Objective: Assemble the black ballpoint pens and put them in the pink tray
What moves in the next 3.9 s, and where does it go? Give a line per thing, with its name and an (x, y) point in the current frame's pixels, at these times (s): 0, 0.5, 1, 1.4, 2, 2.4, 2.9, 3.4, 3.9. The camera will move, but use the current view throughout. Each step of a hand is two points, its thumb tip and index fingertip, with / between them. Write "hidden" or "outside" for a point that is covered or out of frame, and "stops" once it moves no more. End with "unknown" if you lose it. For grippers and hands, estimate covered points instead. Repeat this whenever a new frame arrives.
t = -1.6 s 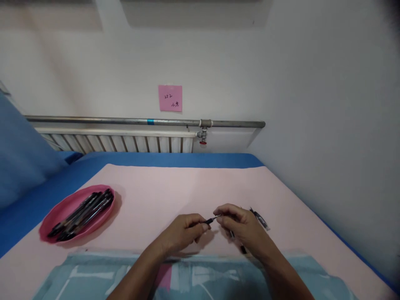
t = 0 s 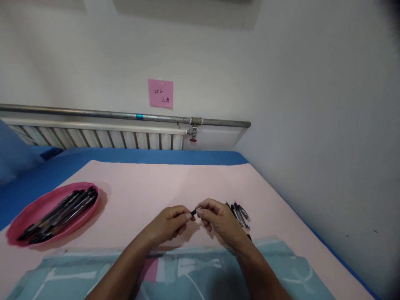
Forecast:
right hand: (198, 210)/(197, 211) (197, 207)/(195, 211) (198, 208)/(195, 208) (197, 208)/(196, 211) (198, 205)/(198, 211) (199, 205)/(196, 206) (197, 207)/(194, 206) (205, 199)/(202, 203) (217, 215)/(215, 217)

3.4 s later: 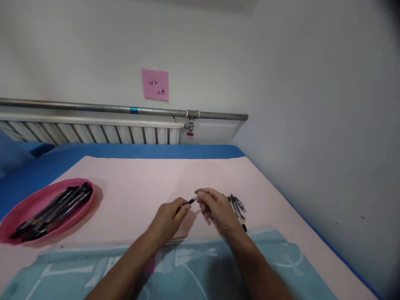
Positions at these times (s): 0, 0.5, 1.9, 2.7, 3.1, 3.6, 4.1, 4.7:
black ballpoint pen barrel: (187, 203) (185, 203) (192, 203) (183, 208) (182, 207) (109, 189) (65, 197) hidden
clear and black pen cap: hidden (211, 203) (206, 190) (192, 201) (191, 201) (118, 180) hidden hidden
left hand: (189, 205)/(191, 210) (188, 204)/(189, 211) (191, 205)/(193, 213) (189, 209)/(192, 212) (188, 208)/(191, 208) (114, 191)/(119, 190) (70, 189)/(73, 188) (226, 219)/(214, 217)
right hand: (202, 192)/(199, 196) (214, 207)/(212, 209) (209, 189)/(209, 188) (198, 197)/(196, 206) (195, 195)/(194, 206) (190, 203)/(187, 203) (210, 190)/(207, 194) (242, 182)/(237, 181)

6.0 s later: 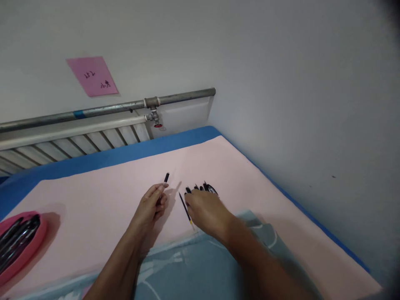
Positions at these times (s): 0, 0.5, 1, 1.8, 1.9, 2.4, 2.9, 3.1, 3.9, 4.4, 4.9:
black ballpoint pen barrel: (164, 187) (160, 192) (152, 184) (174, 199) (174, 199) (175, 200) (167, 196) (168, 196) (168, 194) (178, 199) (176, 198)
thin black ink refill: (186, 211) (175, 201) (172, 199) (205, 170) (205, 170) (185, 184) (174, 181) (175, 181) (175, 181) (187, 187) hidden
left hand: (164, 186)/(168, 187) (164, 186)/(165, 188) (153, 181)/(159, 180) (175, 196)/(182, 198) (175, 196)/(182, 198) (176, 196)/(181, 200) (169, 192)/(175, 193) (169, 192)/(174, 193) (169, 192)/(175, 193) (179, 196)/(182, 201) (177, 195)/(182, 197)
right hand: (191, 205)/(190, 209) (179, 207)/(178, 209) (176, 204)/(170, 197) (206, 167)/(207, 169) (206, 167)/(206, 169) (187, 184)/(185, 187) (200, 202)/(198, 208) (197, 204)/(196, 210) (195, 208)/(189, 211) (192, 175)/(192, 174) (186, 181)/(186, 178)

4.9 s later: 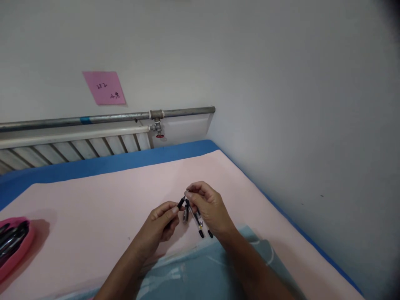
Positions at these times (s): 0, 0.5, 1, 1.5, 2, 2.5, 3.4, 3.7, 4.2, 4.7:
right hand: (188, 192)/(188, 190) (185, 198)/(185, 190) (185, 199)/(182, 194) (183, 196)/(188, 201) (184, 197)/(180, 196) (183, 198)/(180, 201) (184, 195)/(181, 198) (184, 195)/(180, 198) (184, 194)/(183, 199) (185, 195)/(183, 199)

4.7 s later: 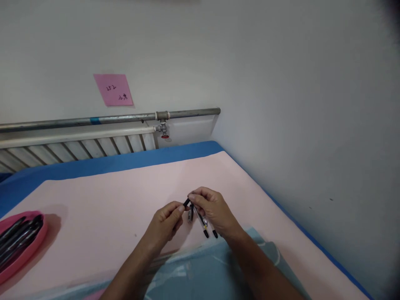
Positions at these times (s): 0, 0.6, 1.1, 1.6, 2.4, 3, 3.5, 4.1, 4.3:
black ballpoint pen barrel: (182, 208) (174, 203) (174, 205) (174, 203) (179, 207) (181, 210) stops
small silver pen tip: (190, 197) (184, 194) (184, 193) (183, 192) hidden hidden hidden hidden hidden
clear and black pen cap: (191, 213) (191, 213) (187, 208) (191, 197) (189, 196) (189, 198) stops
left hand: (184, 205)/(188, 212) (177, 206)/(180, 205) (177, 205)/(179, 205) (176, 203)/(179, 207) (182, 207)/(185, 211) (184, 206)/(186, 216) (184, 205)/(184, 213) stops
right hand: (191, 194)/(189, 198) (189, 196)/(187, 201) (187, 215)/(183, 214) (192, 202)/(189, 198) (187, 198)/(188, 199) (187, 198)/(182, 193) (189, 193)/(187, 195) (188, 193)/(185, 192) (188, 192)/(192, 200)

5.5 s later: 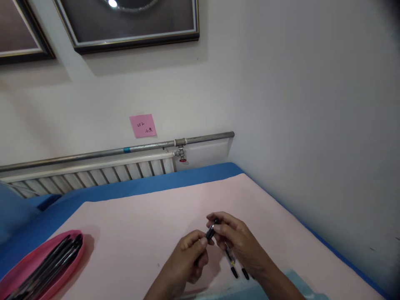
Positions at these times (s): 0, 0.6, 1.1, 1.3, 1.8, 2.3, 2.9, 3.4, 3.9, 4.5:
right hand: (213, 221)/(208, 217) (212, 221)/(207, 219) (211, 221)/(206, 219) (211, 221)/(208, 218) (211, 221)/(210, 222) (210, 221)/(212, 224) (208, 222)/(212, 229) (209, 222)/(207, 218) (209, 224)/(207, 221) (210, 220)/(210, 224)

